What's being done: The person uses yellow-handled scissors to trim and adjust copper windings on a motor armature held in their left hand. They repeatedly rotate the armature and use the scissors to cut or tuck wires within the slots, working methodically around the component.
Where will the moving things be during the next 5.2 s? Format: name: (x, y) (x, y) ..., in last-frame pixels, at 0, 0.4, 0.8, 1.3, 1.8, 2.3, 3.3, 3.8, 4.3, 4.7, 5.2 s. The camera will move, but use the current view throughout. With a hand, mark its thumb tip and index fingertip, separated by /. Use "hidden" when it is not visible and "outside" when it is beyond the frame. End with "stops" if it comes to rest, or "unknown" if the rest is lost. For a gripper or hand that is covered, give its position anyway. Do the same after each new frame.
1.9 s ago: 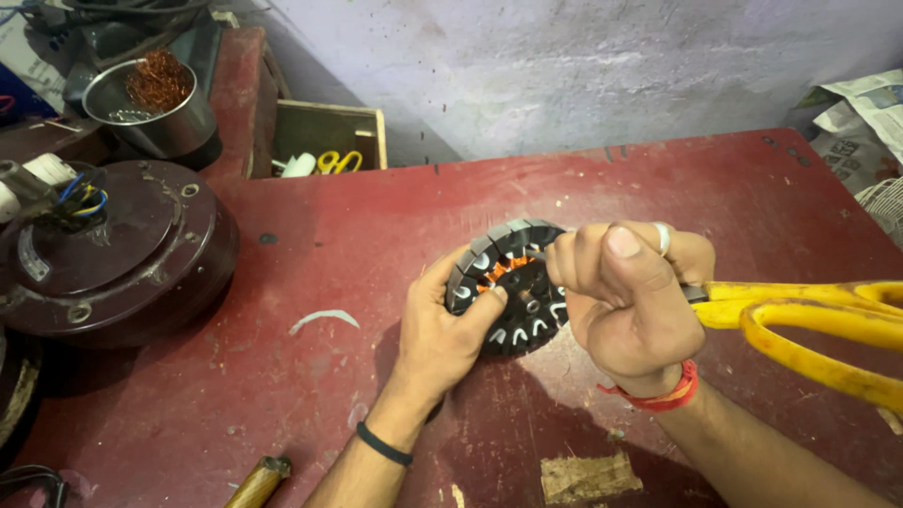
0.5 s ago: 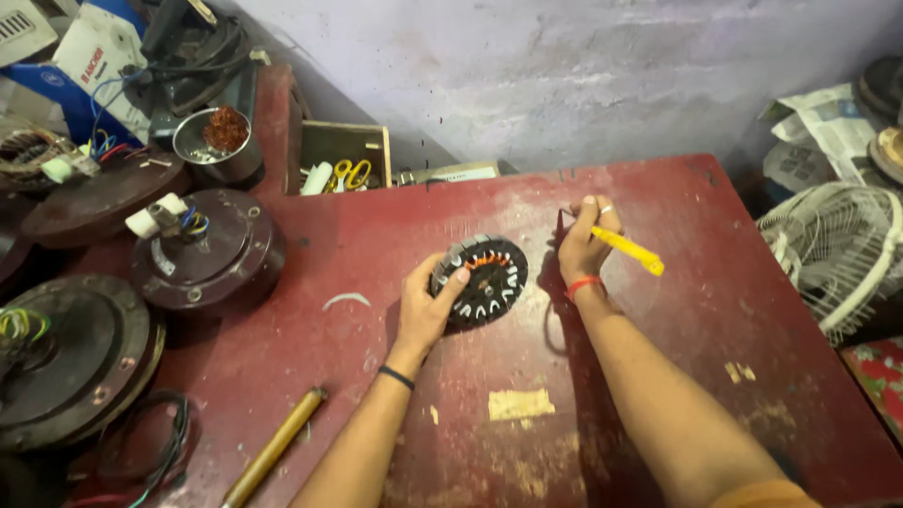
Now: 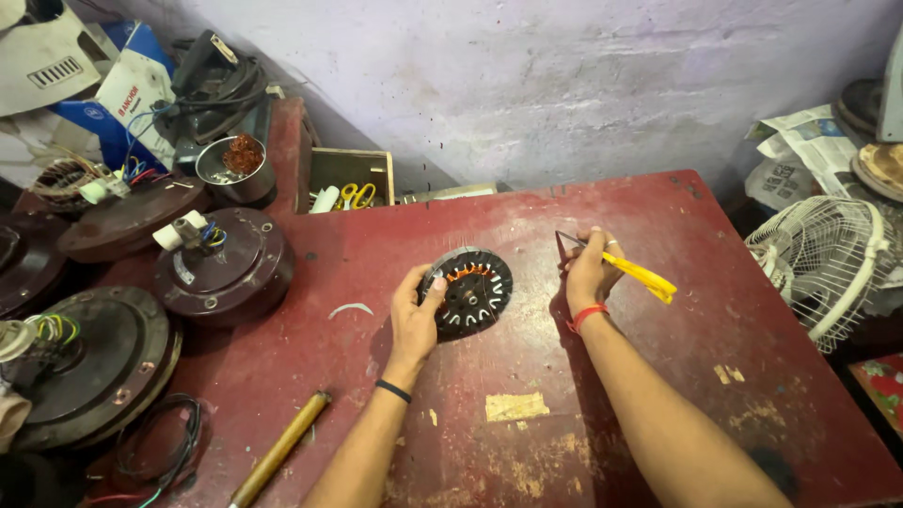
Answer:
large yellow-handled scissors: (618, 262) (608, 276) (573, 312) (540, 322) (531, 320) (517, 329) (551, 327) (551, 320) (545, 326) (563, 307) (567, 295)
left hand: (444, 277)/(446, 271) (449, 275)/(450, 269) (453, 281)/(453, 276) (455, 282)/(453, 280) (453, 280)/(450, 281) (454, 282)/(450, 277) (466, 284)/(459, 263) (469, 286)/(457, 247) (467, 276)/(461, 254) stops
right hand: (597, 230)/(580, 237) (569, 249)/(567, 249) (509, 284)/(513, 276) (481, 295)/(483, 291) (477, 291)/(480, 287) (472, 297)/(473, 294) (492, 297)/(496, 297) (494, 292)/(499, 296) (494, 295)/(500, 298) (502, 288)/(502, 282) (499, 278)/(495, 275)

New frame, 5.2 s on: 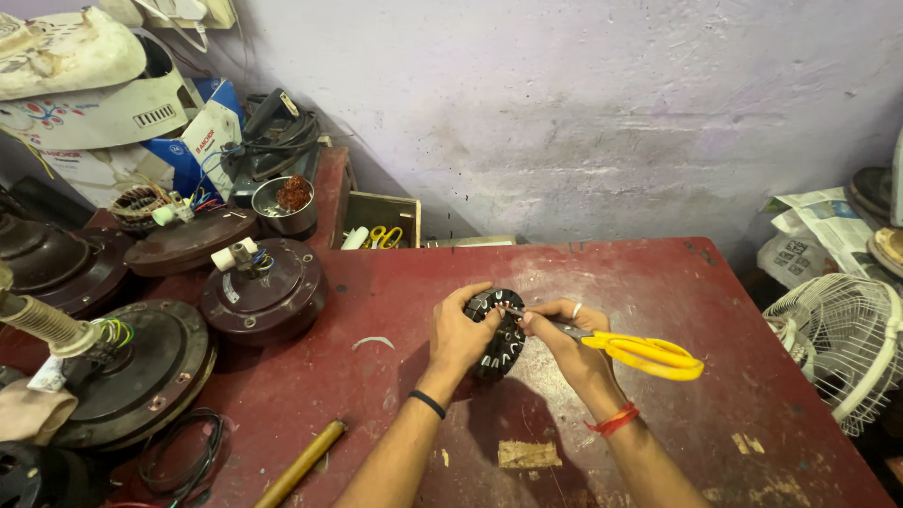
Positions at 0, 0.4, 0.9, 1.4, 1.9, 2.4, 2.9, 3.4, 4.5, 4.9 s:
black motor armature with copper windings: (492, 332) (492, 330) (490, 331) (491, 333) (490, 334) (480, 340) (469, 345) (472, 345) (493, 342) (493, 340)
large yellow-handled scissors: (598, 341) (582, 337) (588, 327) (597, 338) (588, 356) (654, 340) (583, 362) (579, 365) (574, 367) (565, 357)
left hand: (498, 311)/(487, 285) (496, 312)/(488, 285) (493, 314)/(487, 287) (494, 315)/(485, 288) (495, 321)/(489, 292) (471, 327)/(474, 310) (450, 333)/(458, 318) (443, 332)/(456, 311) (478, 328)/(480, 316) (481, 329)/(471, 315)
right hand: (528, 317)/(524, 314) (518, 317)/(517, 308) (521, 310)/(520, 315) (530, 314)/(527, 315) (522, 322)/(522, 322) (594, 324)/(588, 325) (573, 373)/(588, 376) (570, 377)/(585, 382) (565, 391)/(580, 387) (575, 385)/(572, 381)

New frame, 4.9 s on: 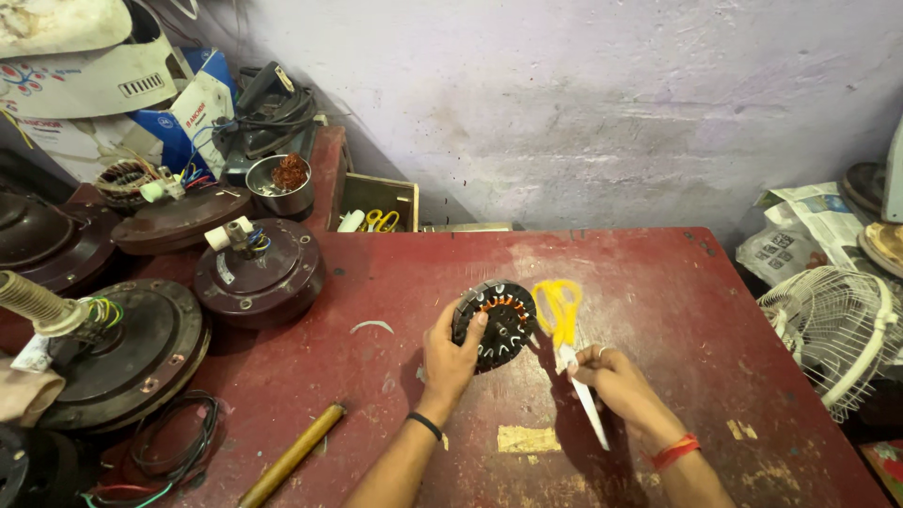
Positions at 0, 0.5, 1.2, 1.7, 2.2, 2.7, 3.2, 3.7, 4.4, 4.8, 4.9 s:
large yellow-handled scissors: (566, 343) (600, 314) (561, 347) (571, 361) (571, 314) (578, 345) (569, 341) (552, 360) (545, 353) (538, 344) (538, 344)
right hand: (575, 371)/(572, 366) (550, 331)/(548, 321) (510, 343)/(515, 333) (518, 346)/(520, 332) (517, 312)/(521, 311) (522, 327)/(528, 331) (516, 319)/(521, 322) (504, 330)/(517, 337) (500, 324)/(510, 330) (496, 321)/(501, 320) (496, 322)/(500, 321)

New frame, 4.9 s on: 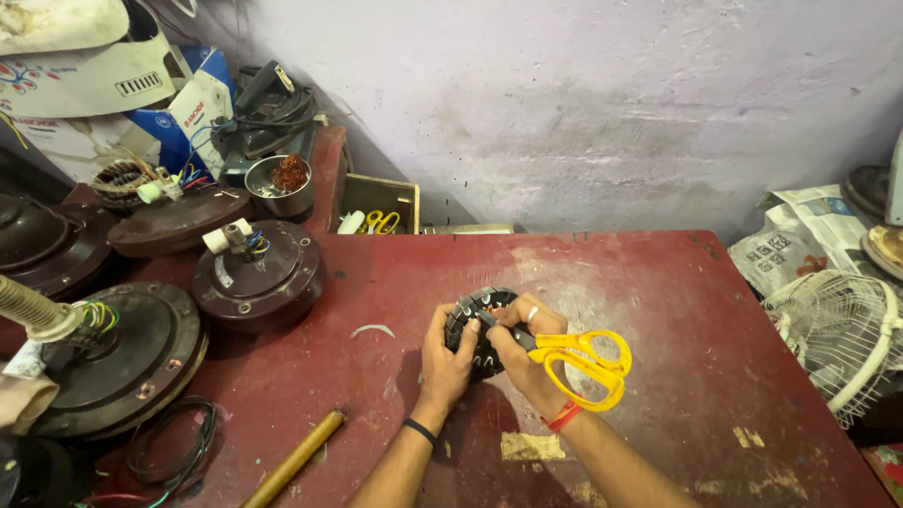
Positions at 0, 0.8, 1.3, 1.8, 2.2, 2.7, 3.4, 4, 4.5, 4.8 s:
large yellow-handled scissors: (543, 349) (582, 357) (573, 367) (579, 330) (573, 357) (580, 361) (592, 348) (575, 348) (579, 365) (563, 356)
right hand: (499, 326)/(504, 325) (529, 325)/(538, 334) (525, 330)/(535, 342) (524, 312)/(531, 324) (526, 325)/(538, 339) (531, 329)/(543, 342) (537, 325)/(539, 330) (520, 323)/(522, 332) (523, 337)/(527, 344) (511, 329)/(518, 338)

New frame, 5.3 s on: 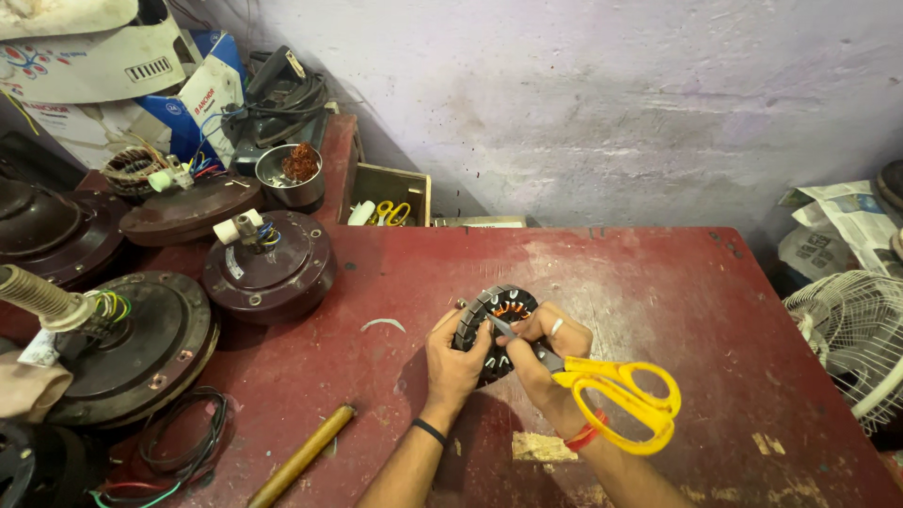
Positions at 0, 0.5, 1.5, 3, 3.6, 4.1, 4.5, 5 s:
black motor armature with copper windings: (494, 332) (491, 336) (529, 318) stops
large yellow-handled scissors: (570, 373) (570, 365) (614, 258) (617, 366) (601, 365) (603, 374) (611, 360) (595, 357)
left hand: (488, 324)/(485, 319) (479, 326)/(475, 320) (533, 303)/(532, 294) (537, 292)/(528, 295) (537, 298)/(531, 295) (535, 299)/(532, 293) (540, 299)/(535, 294) (530, 299)/(527, 297)
right hand: (517, 332)/(527, 342) (514, 339)/(519, 340) (562, 277)/(569, 280) (559, 321)/(559, 312) (551, 313)/(553, 310) (552, 323)/(553, 315) (561, 312)/(564, 310) (549, 310)/(552, 306)

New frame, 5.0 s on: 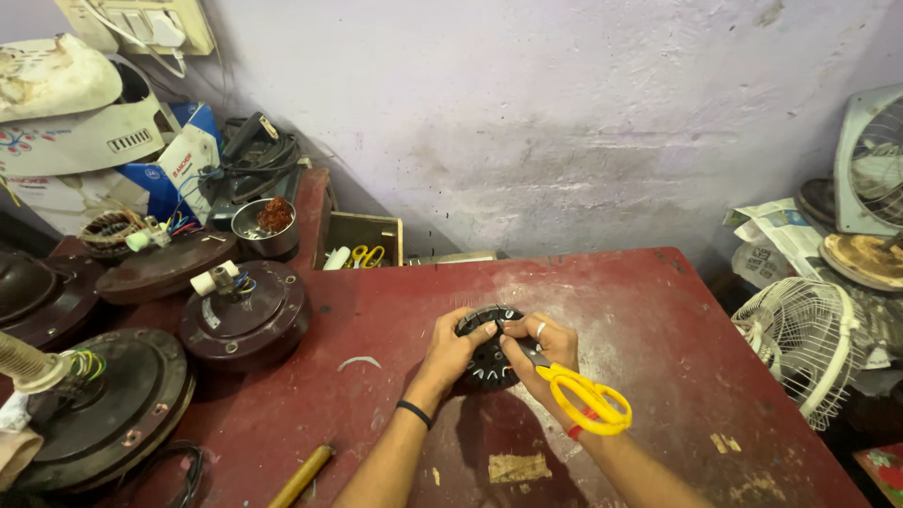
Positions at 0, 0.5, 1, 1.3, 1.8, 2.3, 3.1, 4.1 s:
black motor armature with copper windings: (490, 347) (494, 345) (492, 351) (492, 347) (494, 351) (497, 359) (465, 373) (480, 377)
large yellow-handled scissors: (552, 374) (584, 358) (582, 366) (571, 315) (575, 365) (593, 367) (572, 390) (571, 313)
left hand: (493, 327)/(490, 325) (494, 338)/(489, 320) (492, 339)/(483, 328) (492, 340)/(481, 327) (495, 345)/(487, 326) (490, 352)/(488, 323) (458, 328)/(480, 318) (503, 340)/(508, 353)
right hand: (507, 334)/(509, 330) (521, 337)/(517, 330) (521, 344)/(519, 337) (517, 320)/(518, 327) (515, 345)/(522, 347) (545, 329)/(548, 322) (504, 371)/(502, 359) (513, 342)/(515, 348)

